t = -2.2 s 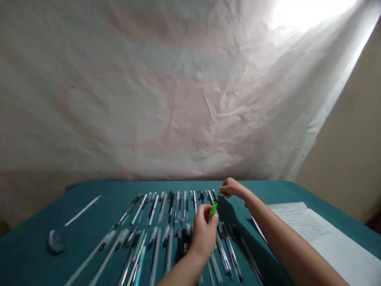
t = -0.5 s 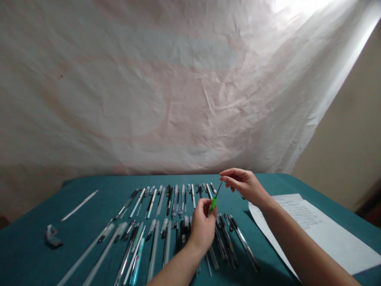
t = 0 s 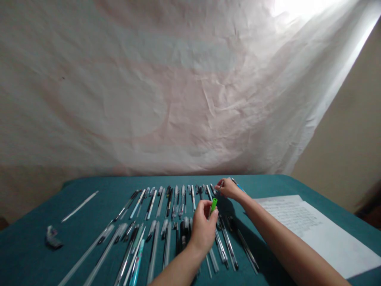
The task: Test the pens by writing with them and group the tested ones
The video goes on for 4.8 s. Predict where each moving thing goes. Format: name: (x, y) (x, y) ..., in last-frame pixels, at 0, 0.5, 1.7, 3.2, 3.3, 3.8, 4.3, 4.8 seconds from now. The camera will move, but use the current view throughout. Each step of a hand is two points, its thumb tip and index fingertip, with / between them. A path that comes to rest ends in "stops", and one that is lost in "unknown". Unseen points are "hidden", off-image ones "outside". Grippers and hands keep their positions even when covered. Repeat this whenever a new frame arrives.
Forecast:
grey pen grip with tip: (217, 188) (217, 178) (223, 187) (225, 188) (225, 188) (232, 190) (235, 192) (227, 189)
left hand: (217, 210)/(215, 205) (219, 212)/(216, 207) (220, 209)/(219, 204) (220, 210)/(220, 206) (220, 209)/(221, 205) (223, 212)/(222, 207) (221, 213)/(223, 208) (223, 212)/(220, 208)
right hand: (213, 188)/(217, 188) (218, 183)/(218, 186) (222, 196)/(218, 192) (222, 197)/(221, 196) (223, 197)/(222, 196) (230, 196)/(224, 197) (224, 195)/(232, 203) (225, 192)/(222, 193)

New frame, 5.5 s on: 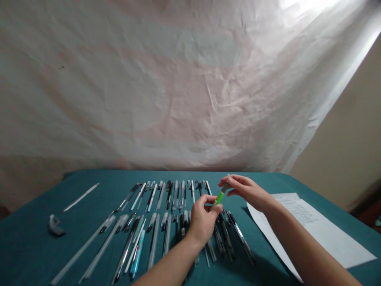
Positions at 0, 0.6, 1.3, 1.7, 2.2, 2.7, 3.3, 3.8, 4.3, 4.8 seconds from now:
green pen: (219, 199) (218, 198) (219, 198) (222, 194) (234, 195) (234, 197) (256, 206) outside outside (312, 240)
grey pen grip with tip: (226, 187) (224, 185) (224, 187) (227, 181) (232, 179) (231, 180) (254, 187) (306, 251) (288, 259) (289, 236)
handwritten paper: (307, 230) (307, 230) (307, 230) (307, 230) (307, 230) (307, 230) (307, 230) (307, 230) (302, 231) (300, 232)
left hand: (222, 206)/(219, 202) (221, 206)/(218, 202) (221, 206)/(218, 203) (227, 206)/(220, 193) (239, 225)/(247, 215) (238, 222)/(245, 216) (259, 247)/(251, 213) outside/(290, 279) outside/(290, 273) outside/(301, 283)
right hand: (228, 180)/(222, 183) (229, 180)/(221, 180) (226, 181)/(222, 183) (231, 176)/(224, 178) (234, 175)/(227, 176) (232, 174)/(224, 177) (257, 194)/(246, 184) outside/(306, 267) (297, 282)/(288, 277) (288, 236)/(284, 236)

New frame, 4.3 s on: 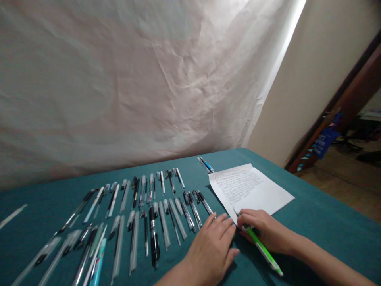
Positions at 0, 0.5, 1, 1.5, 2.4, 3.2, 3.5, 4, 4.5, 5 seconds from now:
green pen: (258, 243) (257, 197) (255, 198) (254, 198) (255, 198) (256, 197) (255, 200) (216, 223) (200, 218) (191, 180)
grey pen grip with tip: (240, 218) (242, 199) (242, 202) (242, 202) (243, 202) (243, 201) (240, 199) (207, 198) (196, 191) (192, 163)
left hand: (241, 255)/(240, 228) (253, 274)/(248, 232) (254, 275)/(247, 234) (255, 277)/(248, 235) unknown
right hand: (246, 232)/(241, 231) (241, 200)/(239, 200) (240, 201)/(243, 205) (241, 201)/(244, 206) (241, 201)/(244, 205) (241, 200)/(245, 205) (240, 200)/(238, 200) (211, 203)/(211, 203) (209, 198)/(200, 190) (204, 168)/(203, 169)

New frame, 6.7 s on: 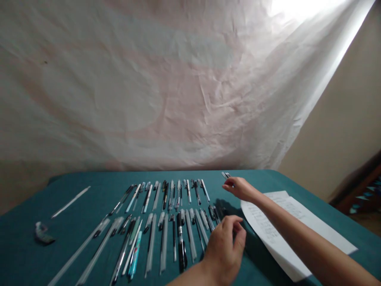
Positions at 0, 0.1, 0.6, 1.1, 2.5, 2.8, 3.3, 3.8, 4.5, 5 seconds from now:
white pen barrel: (205, 190) (205, 190) (207, 186) (211, 189) (220, 198) stops
black ink refill: hidden hidden hidden hidden (239, 164) (237, 166) (223, 178) hidden hidden hidden
small pen tip cone: hidden hidden hidden hidden hidden hidden hidden (201, 186) (223, 175) (225, 176)
left hand: (243, 234)/(243, 223) (236, 224)/(236, 216) (225, 215)/(228, 211) (212, 204)/(205, 197) (221, 211)/(223, 206) (222, 212)/(225, 207) (220, 213)/(222, 207) (221, 215)/(222, 208) stops
right hand: (224, 186)/(226, 188) (212, 188)/(214, 186) (210, 193)/(210, 188) (210, 195)/(208, 196) (235, 167)/(235, 168) (233, 173)/(231, 173) (213, 181)/(214, 185) (201, 186)/(204, 189) (223, 176)/(219, 176) (227, 176)/(222, 175)

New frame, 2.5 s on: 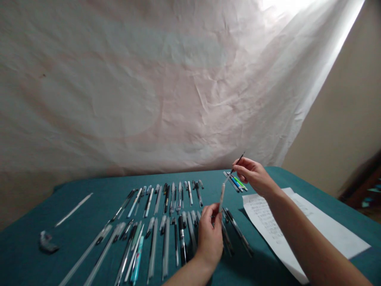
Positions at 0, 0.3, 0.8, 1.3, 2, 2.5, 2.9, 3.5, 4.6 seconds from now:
black ink refill: (238, 164) (235, 166) (222, 179) hidden hidden hidden hidden hidden hidden
small pen tip cone: hidden hidden hidden (202, 187) (223, 176) (224, 177) (223, 185) stops
right hand: (234, 166)/(234, 168) (231, 173)/(230, 173) (213, 182)/(215, 186) (203, 187)/(206, 190) (223, 176)/(219, 177) (226, 177)/(221, 176) (224, 185)/(220, 185) (226, 186)/(219, 184) (224, 184)/(221, 187)

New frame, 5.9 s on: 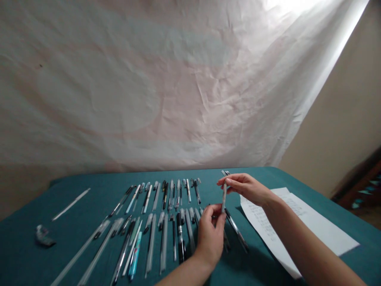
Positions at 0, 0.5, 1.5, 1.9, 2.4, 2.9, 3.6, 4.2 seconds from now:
white pen barrel: (224, 198) (223, 198) (222, 197) (220, 197) (250, 210) (302, 260) (300, 267) (289, 272)
small pen tip cone: (225, 183) (224, 183) (222, 182) (219, 181) (246, 189) (270, 222) (268, 225) (258, 232)
handwritten paper: (296, 224) (296, 224) (296, 224) (296, 224) (296, 224) (296, 224) (296, 224) (282, 219)
left hand: (225, 214)/(226, 209) (226, 213)/(225, 210) (225, 212)/(224, 208) (225, 212)/(223, 209) (249, 239)/(251, 227) (263, 275)/(263, 260) (264, 275)/(264, 258) (268, 282)/(271, 259)
right hand: (227, 181)/(220, 185) (225, 182)/(221, 186) (225, 181)/(218, 184) (224, 179)/(220, 176) (251, 207)/(238, 199) (288, 273)/(277, 251) (284, 253)/(276, 256) (272, 262)/(268, 261)

